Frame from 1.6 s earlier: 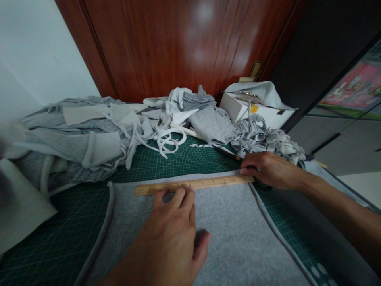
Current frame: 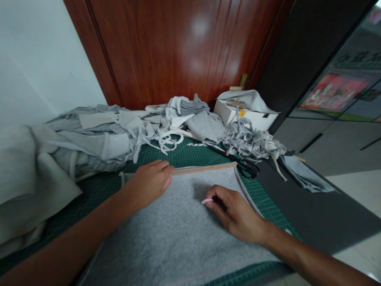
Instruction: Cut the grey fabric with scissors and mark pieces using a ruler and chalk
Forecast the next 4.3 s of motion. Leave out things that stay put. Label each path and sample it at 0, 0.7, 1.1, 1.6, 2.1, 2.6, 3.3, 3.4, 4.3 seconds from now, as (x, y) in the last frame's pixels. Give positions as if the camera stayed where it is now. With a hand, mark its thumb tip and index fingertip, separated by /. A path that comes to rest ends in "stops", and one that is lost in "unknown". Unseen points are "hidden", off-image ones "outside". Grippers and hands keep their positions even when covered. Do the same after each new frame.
wooden ruler: (186, 170) (137, 166) (150, 192) (162, 213) (168, 224) (162, 223) (167, 227) (168, 227) (171, 227)
left hand: (168, 176)/(169, 179) (127, 194)/(140, 170) (119, 256)/(152, 196) (158, 272)/(175, 213) (179, 279)/(180, 212) (160, 267)/(172, 207) (170, 275)/(179, 212) (172, 274)/(179, 212) (173, 280)/(181, 202)

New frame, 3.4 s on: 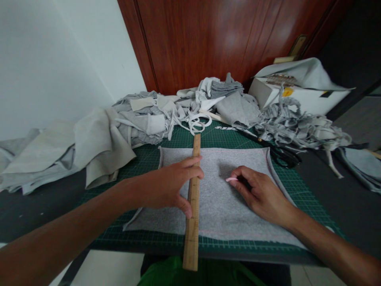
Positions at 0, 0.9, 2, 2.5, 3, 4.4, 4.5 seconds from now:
wooden ruler: (194, 189) (196, 190) (197, 191) (198, 190) (201, 193) (215, 193) (215, 193)
left hand: (196, 220)/(203, 180) (196, 223)/(205, 174) (197, 222)/(205, 176) (198, 221)/(206, 177) (202, 224)/(209, 177) (219, 222)/(223, 172) (218, 223)/(223, 176)

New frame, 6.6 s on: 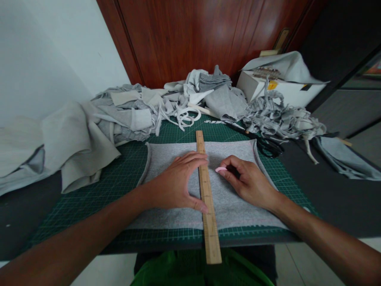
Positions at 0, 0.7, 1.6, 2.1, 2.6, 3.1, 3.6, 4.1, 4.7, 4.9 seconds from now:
pink tailor's chalk: (221, 169) (209, 143) (206, 141) (206, 144) (206, 141) (208, 154) (215, 204) (221, 234) (208, 146) (206, 145)
left hand: (209, 214)/(213, 167) (207, 210)/(206, 161) (207, 210)/(206, 163) stops
right hand: (219, 170)/(222, 175) (206, 143)/(209, 143) (206, 141)/(206, 140) (207, 146)/(207, 145) (207, 140)/(207, 139) (209, 157)/(209, 156) (214, 211)/(218, 216) (222, 234)/(223, 238) (208, 147)/(208, 146) (208, 145)/(206, 144)

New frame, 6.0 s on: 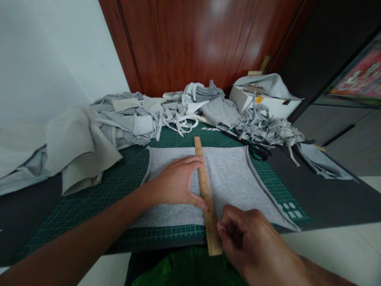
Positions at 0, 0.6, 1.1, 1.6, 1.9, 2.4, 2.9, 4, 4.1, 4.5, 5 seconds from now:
wooden ruler: (204, 187) (201, 185) (169, 152) (157, 148) (154, 150) (148, 154) stops
pink tailor's chalk: (219, 226) (223, 146) (212, 135) (212, 135) (212, 135) (212, 135) (212, 135) hidden hidden hidden hidden
grey fabric panel: (196, 184) (196, 184) (196, 184) (196, 184) (196, 184) (196, 184) (209, 178) (204, 142) (204, 145) (204, 142) (201, 123)
black scissors: (245, 142) (245, 142) (245, 142) (246, 140) (245, 140) (249, 140) (273, 146) (220, 130) (220, 130) (226, 128) (232, 149)
left hand: (208, 212)/(205, 165) (210, 198)/(205, 171) (169, 163)/(178, 156) (197, 151)/(199, 144) (193, 156)/(190, 150) (203, 223)/(183, 216) (189, 207)/(201, 201) (200, 148)/(187, 137) (203, 154)/(191, 142) (212, 151)/(206, 141) (208, 120)/(197, 108)
right hand: (222, 235)/(226, 243) (221, 146)/(224, 151) (240, 137)/(237, 136) (256, 151)/(248, 146) (257, 153)/(246, 143) (256, 152)/(250, 143) (263, 141)/(262, 141) (215, 129)/(213, 128) (216, 130)/(213, 128) (219, 142)/(221, 130) (228, 163)/(224, 164)

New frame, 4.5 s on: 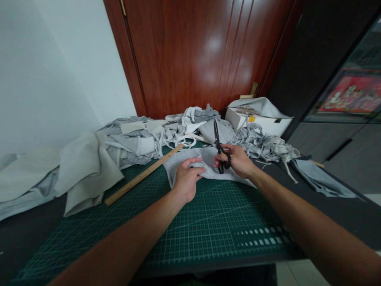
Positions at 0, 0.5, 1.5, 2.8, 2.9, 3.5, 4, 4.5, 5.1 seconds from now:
grey fabric panel: (201, 161) (199, 143) (193, 136) (204, 137) (204, 137) (204, 137) (205, 137) (208, 141) (199, 137)
black scissors: (220, 149) (223, 171) (207, 175) (219, 172) (219, 172) (218, 172) (219, 172) (222, 170) (210, 159)
left hand: (208, 170)/(203, 160) (203, 142)/(193, 131) (198, 136)/(183, 118) (215, 149)/(199, 124) (215, 149)/(199, 123) (216, 149)/(198, 123) (217, 150)/(199, 123) (221, 155)/(203, 127) (209, 147)/(192, 121)
right hand: (214, 161)/(216, 150) (218, 183)/(216, 184) (201, 195)/(200, 190) (212, 202)/(213, 191) (212, 201)/(213, 191) (208, 198)/(212, 193) (212, 196)/(213, 188) (211, 192)/(214, 186) (200, 179)/(205, 174)

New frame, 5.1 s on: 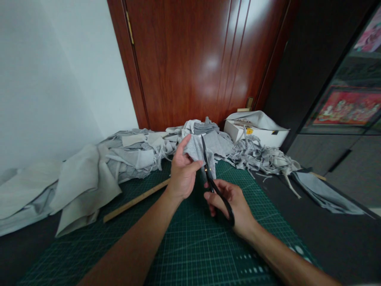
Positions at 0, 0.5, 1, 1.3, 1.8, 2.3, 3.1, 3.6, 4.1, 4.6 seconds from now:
grey fabric panel: (198, 152) (192, 150) (193, 151) (192, 150) (193, 152) (197, 151) (191, 150) (185, 152) (185, 150) (189, 151)
black scissors: (209, 176) (204, 172) (205, 173) (205, 173) (205, 175) (210, 173) (208, 177) (203, 179) (200, 184) (202, 182)
left hand: (208, 162)/(192, 136) (203, 161)/(188, 137) (203, 162)/(188, 136) (202, 162)/(186, 135) (204, 164)/(187, 138) (199, 170)/(193, 163) (191, 148)/(186, 144) (191, 152)/(184, 138) (190, 152)/(185, 136) (196, 155)/(190, 136)
right hand: (200, 195)/(205, 189) (199, 190)/(201, 183) (200, 191)/(202, 184) (203, 192)/(203, 187) (203, 191)/(203, 190) (206, 190)/(207, 186) (204, 197)/(205, 189) (201, 202)/(202, 195) (196, 207)/(198, 199) (198, 201)/(199, 196)

